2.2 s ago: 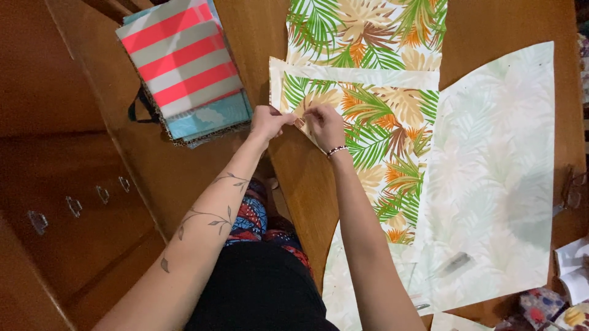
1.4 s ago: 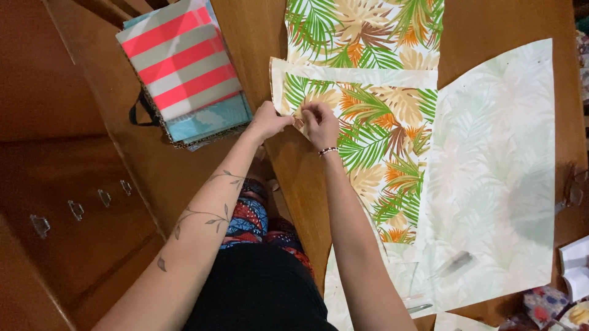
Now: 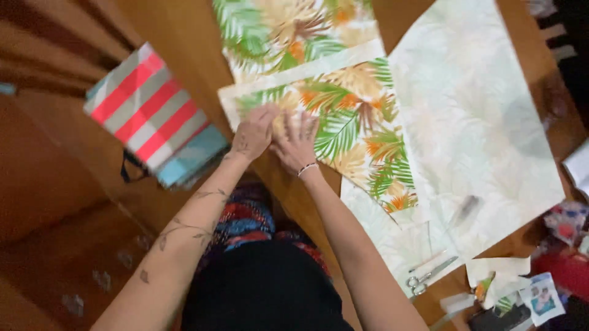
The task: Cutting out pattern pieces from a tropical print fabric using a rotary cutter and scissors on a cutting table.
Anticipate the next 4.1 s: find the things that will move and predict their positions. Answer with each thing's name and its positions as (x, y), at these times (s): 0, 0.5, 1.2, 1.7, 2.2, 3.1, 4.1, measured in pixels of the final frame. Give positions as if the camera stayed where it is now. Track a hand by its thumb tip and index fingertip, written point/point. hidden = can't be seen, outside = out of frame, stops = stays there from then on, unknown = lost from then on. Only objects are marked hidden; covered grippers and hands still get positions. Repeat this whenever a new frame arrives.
left hand: (268, 120)/(278, 110) (269, 118)/(281, 111) (316, 153)/(330, 146) (318, 150)/(338, 133) (328, 144)/(345, 124) (355, 152)/(374, 132) (356, 153)/(376, 133)
right hand: (267, 143)/(269, 124) (277, 152)/(263, 131) (356, 187)/(362, 179) (347, 171)/(358, 166) (345, 141)/(371, 136) (368, 160)/(391, 159) (357, 188)/(361, 192)

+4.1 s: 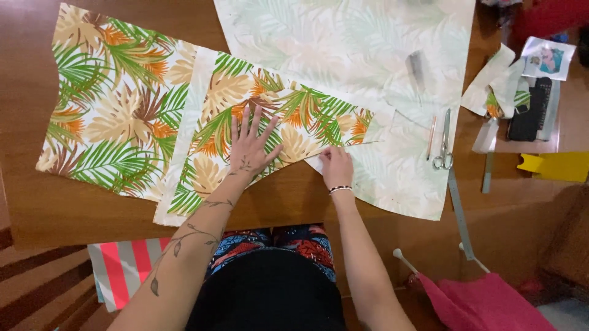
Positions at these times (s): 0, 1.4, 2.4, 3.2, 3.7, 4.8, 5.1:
left hand: (283, 144)/(277, 114) (283, 143)/(277, 113) (254, 103)/(253, 59) (258, 78)/(249, 89) (259, 95)/(251, 93) stops
right hand: (319, 156)/(325, 155) (328, 145)/(331, 143) (267, 94)/(270, 95) (268, 96)/(272, 98) (271, 97)/(274, 100) stops

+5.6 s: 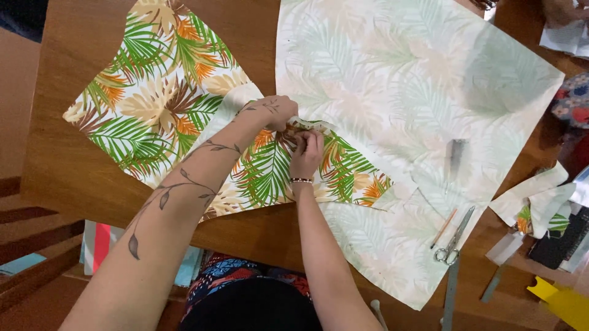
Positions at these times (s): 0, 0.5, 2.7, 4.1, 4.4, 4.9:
right hand: (298, 133)/(300, 139) (294, 135)/(296, 133) (347, 248)/(355, 238) (342, 233)/(355, 236) (344, 229)/(350, 232) (342, 228)/(347, 230)

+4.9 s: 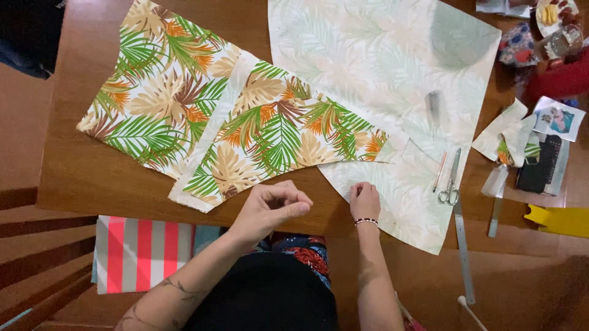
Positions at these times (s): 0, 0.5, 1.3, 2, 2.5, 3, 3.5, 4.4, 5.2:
left hand: (310, 209)/(309, 207) (285, 189)/(289, 186) (285, 185)/(282, 179) (284, 179)/(289, 176) (277, 183)/(287, 179) (277, 187)/(287, 182) (260, 172)/(263, 172) (276, 139)/(264, 121) (278, 138)/(264, 120)
right hand: (354, 188)/(358, 190) (342, 178)/(341, 172) (292, 161)/(297, 163) (302, 166)/(306, 168) (303, 168)/(306, 167) (305, 173)/(309, 173) (306, 161)/(307, 160) (294, 112)/(294, 114) (261, 113)/(261, 110)

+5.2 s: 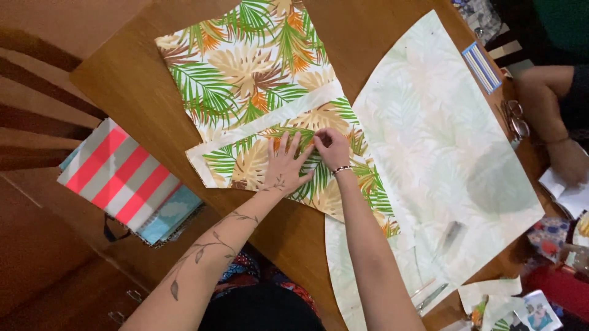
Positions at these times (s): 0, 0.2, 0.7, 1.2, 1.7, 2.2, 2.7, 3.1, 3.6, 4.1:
tropical print fabric piece with white band: (274, 118) (276, 116) (279, 115) (301, 124) (283, 117) (281, 114) (277, 117) (278, 117) (295, 121) (301, 140)
left hand: (313, 169)/(313, 146) (308, 162)/(308, 143) (310, 147)/(295, 117) (324, 159)/(316, 128) (298, 152)/(301, 133) (308, 156)/(303, 133) (308, 161)/(303, 137) (306, 161)/(302, 139) (314, 166)/(313, 137) (315, 168)/(313, 139)
right hand: (314, 137)/(315, 135) (315, 139)/(317, 136) (316, 141)/(317, 137) (322, 140)/(322, 138) (314, 135)/(314, 134) (312, 135)/(313, 134) (306, 137)/(306, 132) (302, 136)/(304, 129) (324, 176)/(327, 176) (376, 228)/(400, 228)

